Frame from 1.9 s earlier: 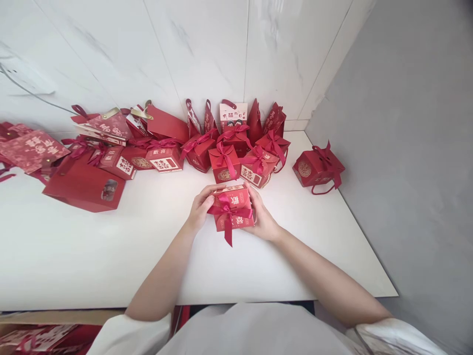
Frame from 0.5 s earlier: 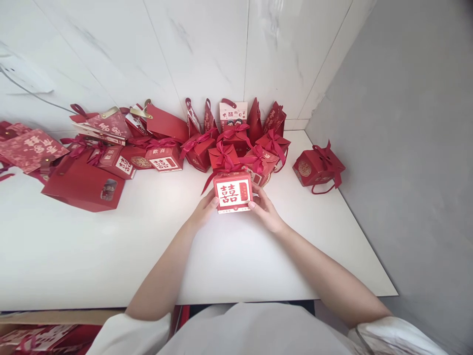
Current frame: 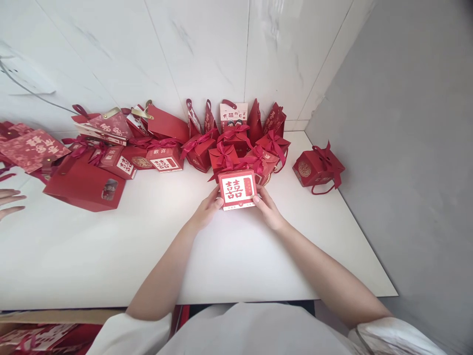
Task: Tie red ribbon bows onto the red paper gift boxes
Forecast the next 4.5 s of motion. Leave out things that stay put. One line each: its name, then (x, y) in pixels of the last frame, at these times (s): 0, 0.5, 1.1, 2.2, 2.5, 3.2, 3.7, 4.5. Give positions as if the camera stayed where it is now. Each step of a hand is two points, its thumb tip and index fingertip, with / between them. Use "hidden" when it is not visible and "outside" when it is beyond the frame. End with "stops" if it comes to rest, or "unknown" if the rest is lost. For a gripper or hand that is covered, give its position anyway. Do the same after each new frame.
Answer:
left hand: (223, 198)/(227, 183) (223, 197)/(227, 184) (224, 198)/(226, 181) (215, 193)/(223, 181) (215, 192)/(222, 180) (215, 193)/(222, 181) (219, 195)/(223, 181) (219, 194)/(219, 177)
right hand: (252, 196)/(248, 186) (253, 195)/(248, 186) (253, 195)/(248, 187) (245, 209)/(251, 178) stops

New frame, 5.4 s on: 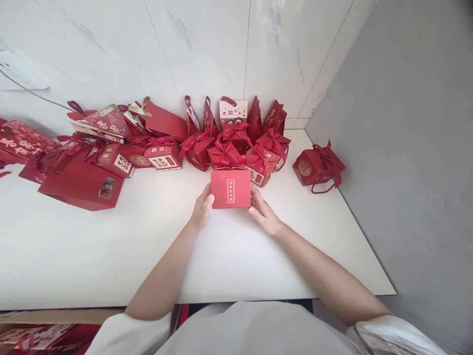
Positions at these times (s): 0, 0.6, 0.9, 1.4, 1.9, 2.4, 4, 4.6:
left hand: (212, 193)/(220, 180) (215, 188)/(213, 175) (220, 196)/(217, 175) (227, 204)/(212, 175) (210, 195)/(204, 172) (206, 189)/(216, 180) unknown
right hand: (250, 209)/(248, 181) (254, 202)/(257, 185) (251, 205)/(252, 191) (251, 202)/(249, 193) (248, 207)/(248, 188) (244, 214)/(245, 184) (236, 228)/(248, 188) (243, 213)/(251, 180)

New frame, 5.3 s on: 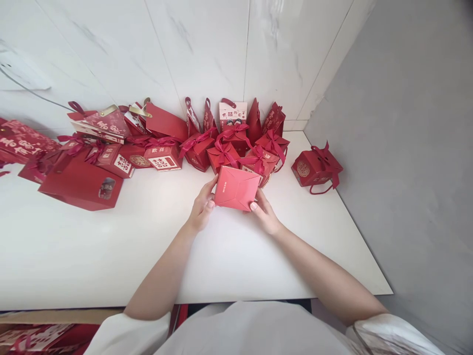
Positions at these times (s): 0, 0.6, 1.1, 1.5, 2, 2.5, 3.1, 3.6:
red gift box with white double-happiness panel and bow: (237, 188) (237, 187) (229, 187) (231, 189) (235, 187) (220, 185) (227, 195) (213, 203)
left hand: (211, 201)/(218, 178) (213, 201)/(216, 178) (200, 189)/(221, 183) (222, 199)/(223, 186) (217, 195)/(220, 181) (195, 182)/(215, 177) (211, 190)/(212, 179) (208, 182)/(216, 164)
right hand: (250, 203)/(247, 184) (250, 200)/(245, 186) (241, 214)/(253, 180) (249, 206)/(250, 183) (246, 210)/(261, 181) (249, 207)/(252, 182) (242, 213)/(244, 185) (256, 191)/(247, 190)

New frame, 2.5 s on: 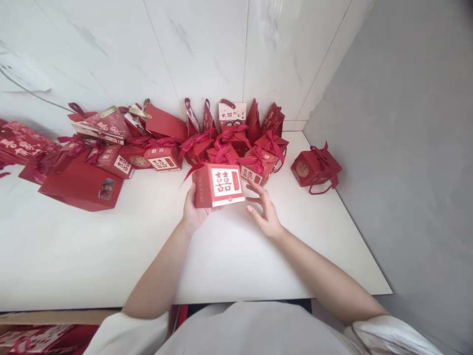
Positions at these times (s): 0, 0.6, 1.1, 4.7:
red gift box with white double-happiness panel and bow: (220, 185) (226, 195) (212, 204) hidden
red gift box with gold emblem, cord handles and bow: (315, 168) (315, 168) (315, 168) (313, 177)
left hand: (195, 183)/(215, 178) (211, 190)/(212, 179) (207, 182)/(215, 165) (92, 272)/(94, 245)
right hand: (248, 207)/(251, 183) (242, 213)/(244, 185) (255, 191)/(246, 190) (300, 177)/(319, 162)

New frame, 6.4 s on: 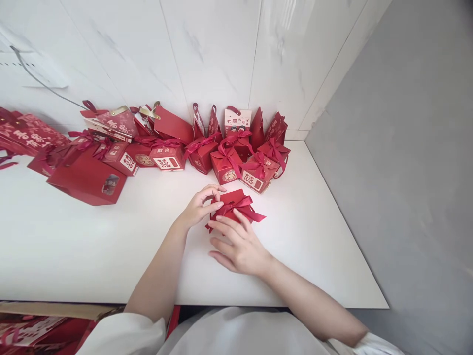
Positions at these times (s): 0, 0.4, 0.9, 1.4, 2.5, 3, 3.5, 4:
left hand: (223, 203)/(217, 205) (225, 202)/(218, 205) (230, 202)/(216, 204) (234, 206)/(220, 203) (230, 205)/(229, 203) (220, 207)/(210, 205) (218, 197)/(212, 201) (223, 196)/(220, 203)
right hand: (213, 252)/(212, 240) (215, 247)/(208, 227) (227, 245)/(222, 246) (227, 256)/(224, 260) (257, 215)/(263, 224) (253, 195)/(249, 200) (254, 195)/(254, 201) (255, 194)/(254, 201)

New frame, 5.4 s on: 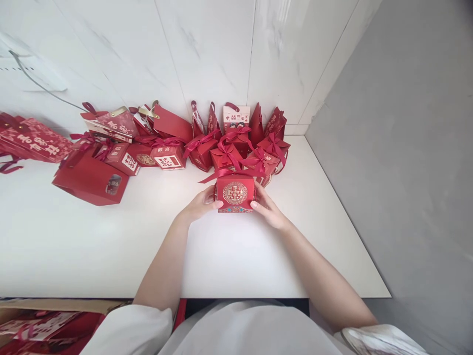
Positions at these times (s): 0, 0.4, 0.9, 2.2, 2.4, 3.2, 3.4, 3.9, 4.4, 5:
red gift box with gold emblem, cord handles and bow: (235, 193) (236, 188) (237, 190) (230, 185) (231, 186) (225, 184) (225, 185) (238, 192) stops
left hand: (225, 204)/(228, 183) (223, 194)/(226, 183) (224, 196)/(226, 186) (222, 193)/(219, 172) (224, 194)/(221, 178) (210, 186)/(223, 180) (210, 187)/(224, 183) (223, 194)/(228, 178) (223, 190)/(226, 177) (222, 190)/(226, 176)
right hand: (251, 201)/(246, 179) (251, 194)/(247, 176) (251, 192)/(247, 178) (249, 208)/(251, 177) (245, 208)/(244, 185) (241, 218)/(232, 206) (244, 213)/(236, 208) (244, 203)/(246, 179) (245, 200)/(245, 180) (245, 199)/(247, 177)

